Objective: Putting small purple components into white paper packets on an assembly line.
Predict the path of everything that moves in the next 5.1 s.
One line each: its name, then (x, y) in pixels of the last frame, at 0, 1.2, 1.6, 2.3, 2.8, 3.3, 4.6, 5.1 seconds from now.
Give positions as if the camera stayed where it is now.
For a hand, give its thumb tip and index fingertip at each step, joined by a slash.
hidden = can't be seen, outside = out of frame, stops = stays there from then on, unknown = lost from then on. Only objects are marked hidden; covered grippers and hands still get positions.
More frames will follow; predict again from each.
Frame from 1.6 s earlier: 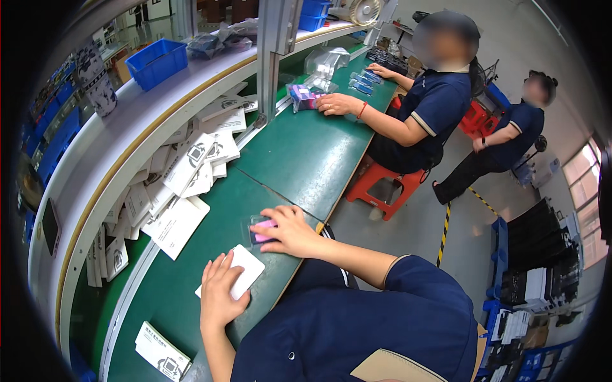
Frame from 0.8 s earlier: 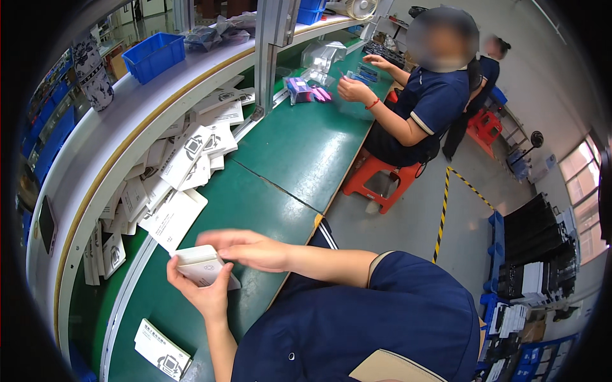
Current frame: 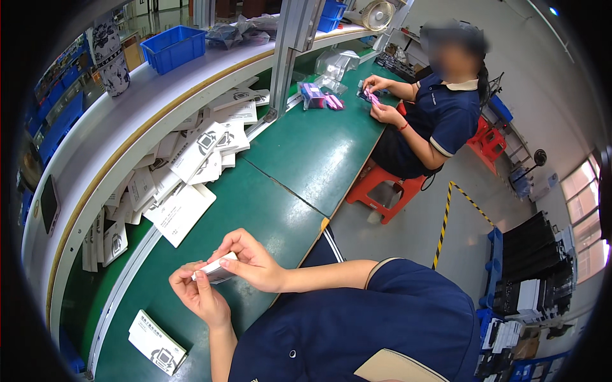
white paper packet: (216, 269) (148, 346) (149, 347) (158, 356) (154, 359) outside stops
stack of white packets: (157, 343) (158, 343) (159, 345) (165, 353) (160, 358) outside stops
white paper packet: (181, 212) (181, 212) (181, 212) (181, 212) (181, 212) (181, 212) (203, 242) (206, 242)
left hand: (197, 273)/(189, 271) (155, 327)/(125, 332) (162, 332)/(121, 331) (165, 327)/(142, 316) (159, 331)/(139, 320) (134, 360)/(107, 358) (220, 253)/(197, 238) (219, 268)/(194, 246)
right hand: (224, 262)/(219, 249) (233, 296)/(232, 291) (233, 297)/(233, 292) (235, 293)/(233, 289) (236, 292)/(233, 288) (236, 290)/(235, 287) (236, 288)/(233, 285) (248, 247)/(245, 241)

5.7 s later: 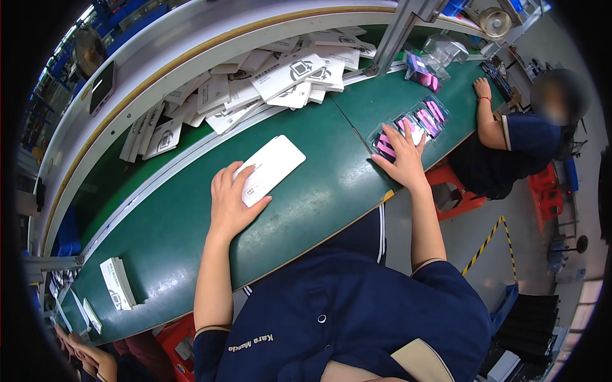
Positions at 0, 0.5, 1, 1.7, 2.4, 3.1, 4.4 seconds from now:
white paper packet: (269, 170) (270, 186) (270, 197) (273, 210) (267, 196) (236, 202) (171, 250)
clear tray of purple components: (386, 145) (363, 165) (365, 168) hidden hidden hidden hidden
white paper packet: (289, 76) (289, 76) (289, 76) (289, 76) (289, 76) (289, 76) (283, 103)
left hand: (266, 200)/(251, 168) (271, 214)/(254, 181) (291, 219)/(276, 183) (289, 225)/(278, 185) (255, 186)/(243, 185) (233, 212)/(211, 187) (244, 326)/(245, 321)
right hand: (373, 158)/(384, 128) (358, 183)/(369, 158) (359, 184)/(378, 158) (315, 211)/(300, 171) (283, 191)/(283, 179) (269, 229)/(274, 224) (302, 127)/(292, 105)

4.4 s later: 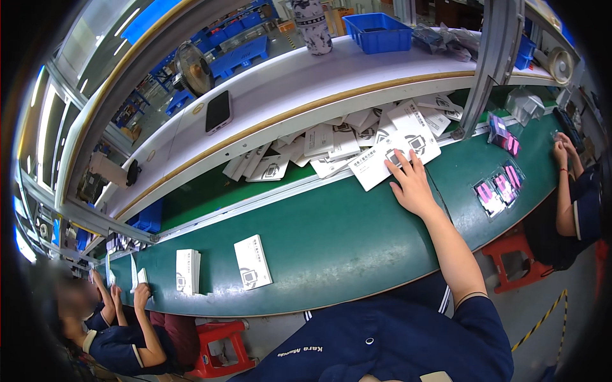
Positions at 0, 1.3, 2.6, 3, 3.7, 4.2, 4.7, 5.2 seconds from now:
white paper packet: (380, 161) (380, 273) (375, 249) (372, 235) (365, 239) (372, 234) (248, 256) (250, 263)
white paper packet: (415, 131) (415, 131) (415, 131) (415, 131) (415, 131) (415, 131) (406, 188) (375, 244)
left hand: (290, 345)/(292, 342) (386, 295)/(407, 262) (395, 266)/(391, 227) (381, 235)/(356, 221) (352, 234)/(340, 225) (366, 233)/(357, 233) (243, 257)/(228, 245) (376, 267)/(375, 230)
right hand: (394, 184)/(387, 163) (472, 205)/(492, 183) (399, 265)/(397, 223) (382, 230)/(371, 216) (370, 250)/(365, 240) (375, 242)/(385, 238) (366, 226)/(371, 195) (445, 217)/(441, 212)

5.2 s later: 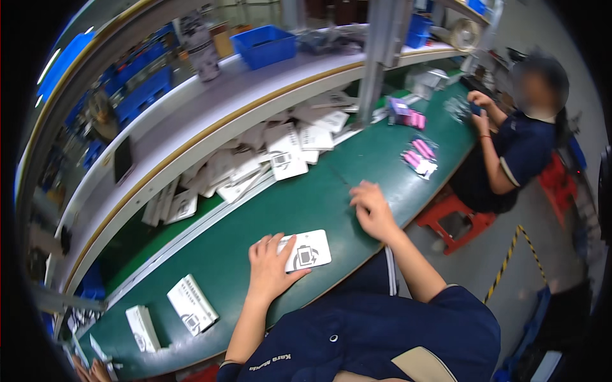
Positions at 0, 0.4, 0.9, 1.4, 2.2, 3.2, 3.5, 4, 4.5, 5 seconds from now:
white paper packet: (298, 251) (282, 259) (279, 251) (278, 251) (278, 251) (280, 255) (280, 245) (270, 244) (275, 247) (204, 277)
clear tray of purple components: (418, 163) (417, 160) (412, 161) (414, 161) (420, 164) (332, 235) hidden hidden hidden hidden
small purple component: hidden hidden hidden (421, 166) (441, 131) (422, 144) stops
left hand: (307, 273)/(294, 238) (280, 260)/(275, 253) (291, 256)/(281, 236) (291, 256)/(282, 238) (287, 254)/(280, 237) (300, 270)/(284, 237) (305, 259)/(277, 222) (261, 234)/(253, 239) (264, 244)/(258, 244) (201, 285)/(178, 272)
right hand: (361, 206)/(355, 202) (406, 174)/(418, 150) (401, 174)/(412, 153) (416, 166)/(419, 155) (443, 133)/(448, 126) (334, 256)/(318, 242) (318, 244)/(306, 206) (286, 236)/(281, 234) (286, 238)/(291, 230) (273, 243)/(264, 238)

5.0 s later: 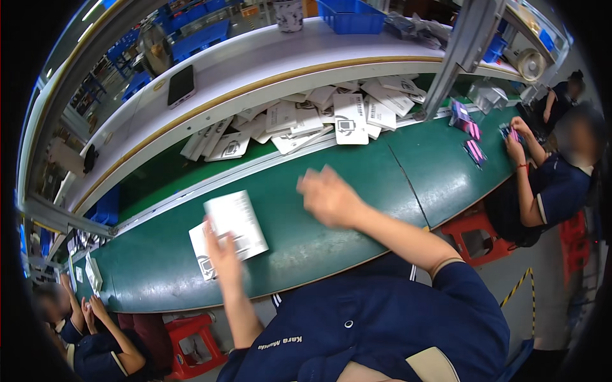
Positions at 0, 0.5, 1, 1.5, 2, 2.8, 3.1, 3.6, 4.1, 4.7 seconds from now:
white paper packet: (236, 225) (211, 250) (211, 250) (211, 250) (211, 250) (211, 250) hidden hidden hidden hidden
small purple component: (474, 153) (474, 153) (448, 159) (347, 223) hidden hidden hidden hidden hidden hidden
clear tray of purple components: (474, 154) (474, 154) (449, 160) (348, 224) hidden hidden hidden hidden hidden hidden
white paper packet: (350, 118) (323, 215) (301, 224) (315, 228) (323, 201) (320, 224) (220, 232) (207, 244) (204, 246) (216, 238)
stack of white packets: (204, 255) (204, 255) (204, 255) (204, 255) (204, 255) (204, 255) (204, 255) (214, 248) (212, 247) (225, 239)
left hand: (230, 233)/(208, 215) (313, 244)/(300, 209) (273, 221)/(270, 226) (327, 242)/(319, 207) (333, 208)/(301, 196) (290, 217)/(275, 206) (210, 238)/(199, 223) (232, 251)/(182, 226) (227, 254)/(186, 224) (240, 250)/(200, 214)
right hand: (316, 206)/(309, 200) (389, 177)/(382, 162) (442, 168)/(448, 152) (347, 240)/(335, 211) (336, 194)/(321, 186) (325, 233)/(336, 233) (307, 261)/(312, 255) stops

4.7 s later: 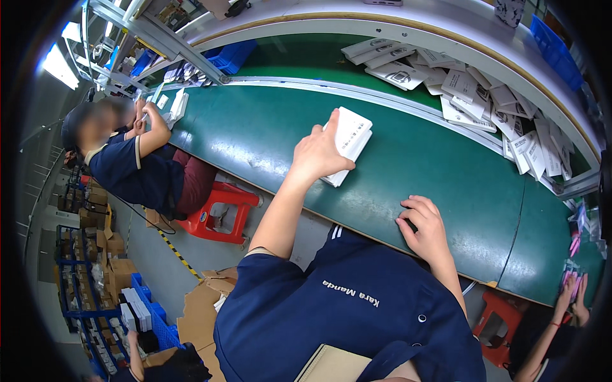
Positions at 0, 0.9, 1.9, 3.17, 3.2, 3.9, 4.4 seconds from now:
white paper packet: (343, 141) (271, 116) stops
stack of white packets: (346, 148) (275, 120) (280, 121) stops
white paper packet: hidden hidden (451, 136) (434, 205) (435, 205) (439, 207) (457, 203)
clear tray of purple components: hidden (531, 262) (531, 262) (482, 238) (484, 236) (471, 221) (505, 203)
left hand: (349, 167)/(334, 111) (264, 134)/(276, 115) (447, 148)/(437, 114) (434, 234)/(456, 200) (433, 234)/(456, 201) (442, 236)/(463, 196) (457, 226)/(468, 178)

